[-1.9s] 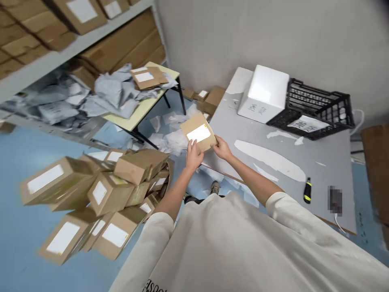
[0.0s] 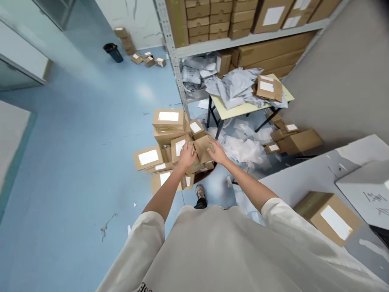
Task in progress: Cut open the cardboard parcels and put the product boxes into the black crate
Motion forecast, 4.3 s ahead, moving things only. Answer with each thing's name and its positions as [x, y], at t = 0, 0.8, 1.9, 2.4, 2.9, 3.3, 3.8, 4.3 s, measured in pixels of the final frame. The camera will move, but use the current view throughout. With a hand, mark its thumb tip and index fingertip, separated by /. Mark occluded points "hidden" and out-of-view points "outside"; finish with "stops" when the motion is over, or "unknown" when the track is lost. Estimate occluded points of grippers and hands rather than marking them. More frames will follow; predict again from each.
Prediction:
small cardboard parcel with white label: [169, 120] [173, 123] [282, 164] [288, 188] [297, 194] [303, 198] stops
left hand: [195, 152]/[194, 142] [164, 132]/[158, 122] [277, 171]/[281, 161] [282, 197]/[286, 188] [268, 185]/[272, 174] [222, 165]/[223, 155] [197, 155]/[198, 147] [204, 153]/[206, 146]
right hand: [209, 150]/[207, 142] [176, 131]/[180, 123] [299, 188]/[304, 181] [305, 214]/[303, 208] [286, 194]/[285, 186] [235, 166]/[235, 159] [208, 154]/[211, 146] [209, 152]/[216, 146]

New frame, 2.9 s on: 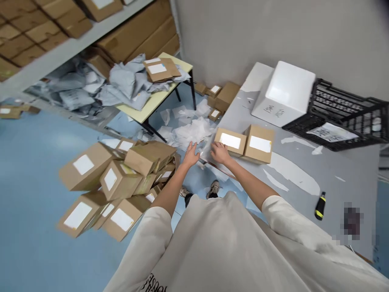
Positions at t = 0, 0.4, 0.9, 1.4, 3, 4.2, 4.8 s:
small cardboard parcel with white label: [230, 142] [235, 142] [235, 142] [235, 142] [235, 142] [249, 143] [244, 143]
plain brown cardboard parcel: [145, 158] [146, 157] [146, 162] [149, 161] [212, 140] [227, 134] [226, 130]
left hand: [199, 154]/[197, 143] [151, 167]/[147, 158] [121, 175]/[119, 167] [133, 167]/[132, 160] [206, 145]/[205, 132] [233, 149]/[234, 140] [231, 142]/[233, 134]
right hand: [211, 152]/[210, 145] [162, 160]/[160, 153] [137, 165]/[137, 156] [140, 162]/[147, 151] [217, 147]/[221, 141] [248, 151]/[256, 138] [247, 139]/[258, 142]

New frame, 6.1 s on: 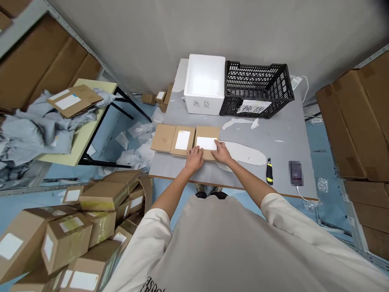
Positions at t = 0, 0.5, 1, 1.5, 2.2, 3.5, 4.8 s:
cardboard parcel with white label and yellowish tape: [207, 143] [207, 143] [230, 150] [248, 157] [248, 156] [250, 159] [248, 152]
left hand: [203, 159]/[203, 149] [202, 160]/[204, 148] [215, 157]/[223, 151] [235, 156]/[235, 147] [241, 144]/[234, 139] [239, 152]/[231, 145] [238, 146]/[230, 142]
right hand: [212, 151]/[215, 141] [213, 137]/[215, 128] [246, 146]/[249, 146] [269, 160]/[270, 162] [273, 145]/[272, 144] [275, 154]/[275, 149] unknown

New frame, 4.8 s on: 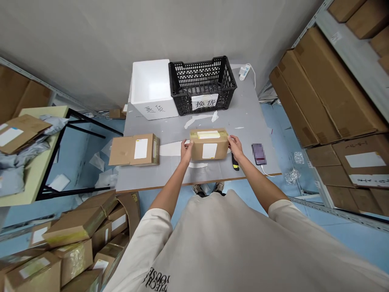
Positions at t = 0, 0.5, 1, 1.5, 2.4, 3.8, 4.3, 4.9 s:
cardboard parcel with white label and yellowish tape: [208, 145] [210, 150] [202, 147] [200, 144] [209, 141] [207, 147] stops
black and yellow utility knife: [235, 162] [235, 162] [235, 162] [235, 162] [235, 162] [235, 162] [234, 154] [236, 133]
left hand: [191, 142]/[186, 140] [195, 153]/[191, 150] [211, 151]/[209, 143] [196, 150]/[197, 141] [217, 150]/[220, 142] [194, 153]/[190, 145] [203, 163]/[206, 154] [200, 164]/[204, 153]

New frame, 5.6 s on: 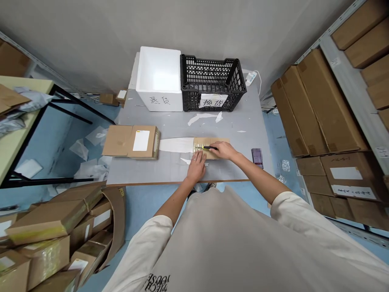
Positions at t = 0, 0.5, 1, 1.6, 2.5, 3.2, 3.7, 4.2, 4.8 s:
black and yellow utility knife: [210, 148] [209, 148] [209, 147] [208, 146] [208, 146] [221, 146] [243, 146] [249, 147] [237, 146]
left hand: [203, 166]/[207, 154] [203, 167]/[207, 154] [204, 166]/[207, 154] [203, 166]/[207, 154] [202, 165]/[206, 153] [203, 164]/[207, 153] [205, 163]/[207, 152] [220, 157]/[220, 147] [218, 159]/[220, 149]
right hand: [211, 149]/[210, 147] [210, 150]/[209, 147] [209, 149]/[210, 148] [209, 149]/[210, 148] [208, 147]/[209, 147] [222, 147]/[223, 147] [246, 147]/[247, 148] [249, 149]/[248, 150] [241, 146]/[239, 146]

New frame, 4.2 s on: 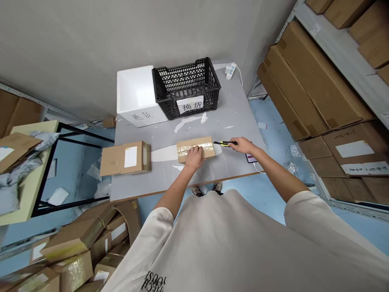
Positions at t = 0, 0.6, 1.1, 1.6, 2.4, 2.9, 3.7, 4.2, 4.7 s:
black and yellow utility knife: [227, 144] [217, 144] [218, 145] [221, 148] [226, 158] [222, 150] [222, 151] [220, 149] [228, 143]
left hand: [204, 159]/[203, 148] [202, 161]/[203, 151] [201, 162]/[202, 152] [202, 162]/[202, 152] [202, 161]/[202, 151] [198, 151]/[201, 144] [199, 148]/[199, 141] unknown
right hand: [229, 145]/[230, 146] [223, 144]/[222, 144] [224, 146]/[221, 146] [225, 150]/[223, 151] [227, 158]/[225, 159] [227, 153]/[223, 151] [223, 154]/[220, 148] [223, 152]/[219, 146] [229, 146]/[225, 140]

